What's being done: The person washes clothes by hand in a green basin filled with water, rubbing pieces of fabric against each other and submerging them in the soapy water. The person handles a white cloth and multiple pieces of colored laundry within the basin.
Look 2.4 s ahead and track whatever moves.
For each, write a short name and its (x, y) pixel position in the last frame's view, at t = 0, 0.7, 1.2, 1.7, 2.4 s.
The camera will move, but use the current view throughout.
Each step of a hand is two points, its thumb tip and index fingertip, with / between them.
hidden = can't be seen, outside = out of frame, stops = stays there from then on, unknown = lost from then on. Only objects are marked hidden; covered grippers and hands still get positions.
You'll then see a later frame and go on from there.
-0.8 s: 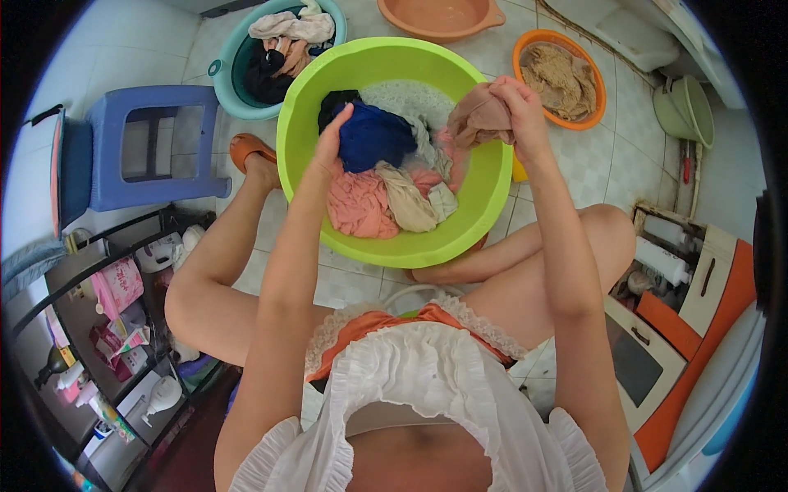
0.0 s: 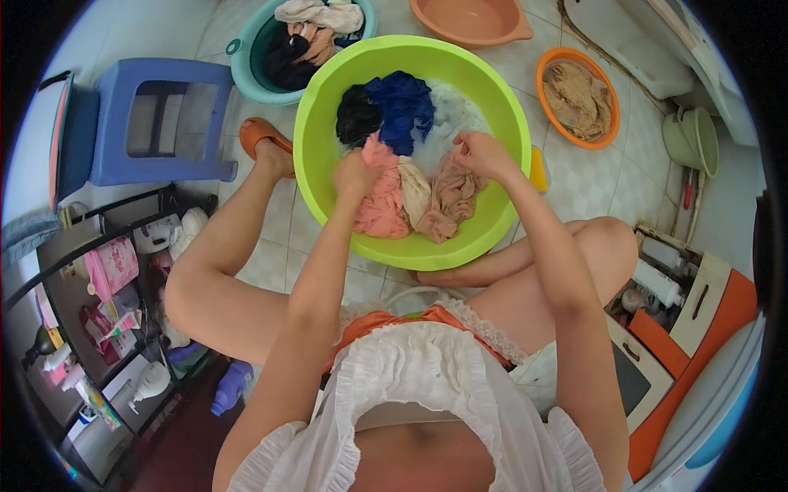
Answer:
dark blue garment: (401, 108) (437, 141) (440, 188) (447, 194) (436, 137)
black garment: (357, 116) (355, 112) (360, 126) (355, 139) (342, 132)
left hand: (381, 166)/(364, 157) (376, 130)/(352, 123) (343, 113)/(363, 110) (345, 118)/(342, 112) (428, 151)/(425, 118)
right hand: (457, 159)/(457, 144) (432, 143)/(438, 129) (432, 205)/(447, 159) (438, 170)/(446, 133) (436, 97)/(417, 94)

